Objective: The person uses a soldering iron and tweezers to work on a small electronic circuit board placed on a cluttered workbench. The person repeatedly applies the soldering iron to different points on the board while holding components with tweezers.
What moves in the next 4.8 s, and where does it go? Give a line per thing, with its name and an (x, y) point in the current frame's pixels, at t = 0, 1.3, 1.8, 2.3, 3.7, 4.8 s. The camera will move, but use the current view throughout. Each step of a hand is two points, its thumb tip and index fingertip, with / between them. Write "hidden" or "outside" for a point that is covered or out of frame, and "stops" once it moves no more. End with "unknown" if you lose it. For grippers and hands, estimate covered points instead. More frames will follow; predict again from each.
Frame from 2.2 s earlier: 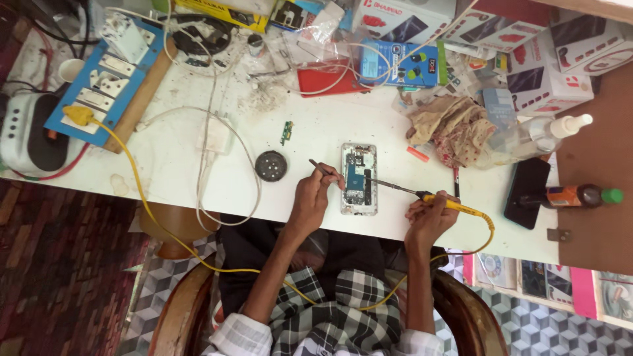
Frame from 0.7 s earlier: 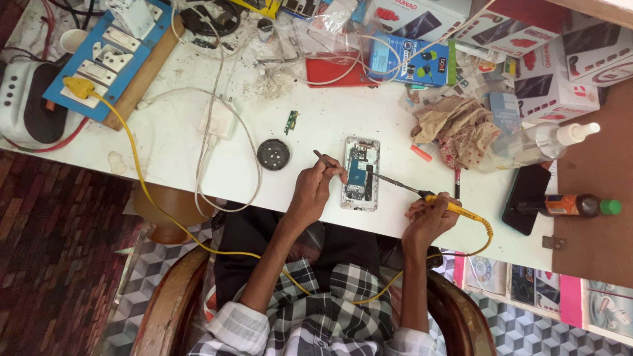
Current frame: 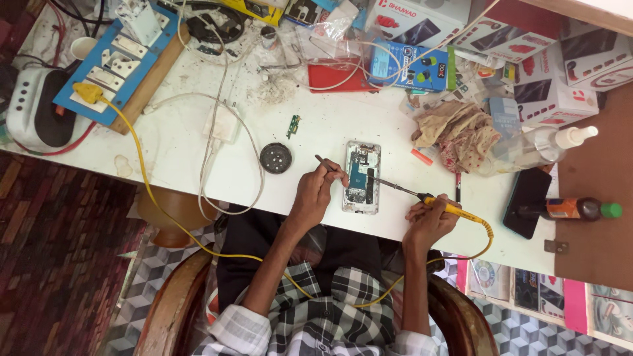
yellow soldering iron: (428, 200) (427, 200) (429, 205) (431, 210) (428, 208) (444, 211)
right hand: (446, 195)/(437, 201) (446, 195)/(435, 201) (446, 199)/(439, 203) (450, 208)/(447, 210) (448, 204)/(441, 208) (470, 207)/(447, 216)

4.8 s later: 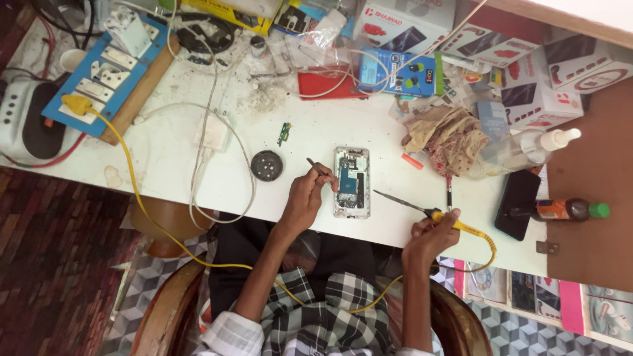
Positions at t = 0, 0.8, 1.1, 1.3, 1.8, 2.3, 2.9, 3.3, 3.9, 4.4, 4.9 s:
yellow soldering iron: (435, 215) (437, 216) (420, 203) stops
metal tweezers: (318, 169) (321, 166) (317, 165) (317, 165) (332, 172) (329, 183) (331, 184) (334, 185) (325, 170) (326, 161) (324, 159)
left hand: (323, 177)/(328, 179) (323, 170)/(331, 177) (323, 169)/(327, 176) (324, 169)/(328, 173) (336, 176)/(340, 177) (342, 182)/(343, 181) (341, 185)/(345, 182) (345, 189)/(351, 184) (332, 173)/(342, 172) (333, 166)/(343, 159) (331, 164)/(342, 160)
right hand: (461, 209)/(438, 219) (466, 214)/(441, 222) (439, 197)/(431, 202) (441, 197)/(429, 202) (434, 197)/(423, 201) (439, 199)/(429, 201) stops

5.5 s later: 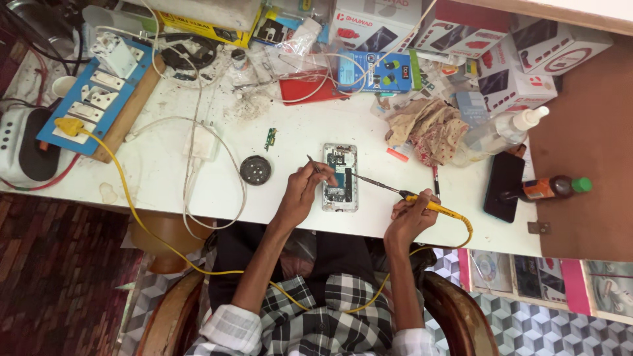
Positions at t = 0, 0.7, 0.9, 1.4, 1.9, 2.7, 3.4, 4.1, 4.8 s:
right hand: (431, 191)/(419, 196) (431, 191)/(419, 196) (429, 192)/(419, 196) (428, 191)/(418, 196) (428, 191)/(418, 194) (430, 185)/(419, 191) (422, 181)/(411, 185) stops

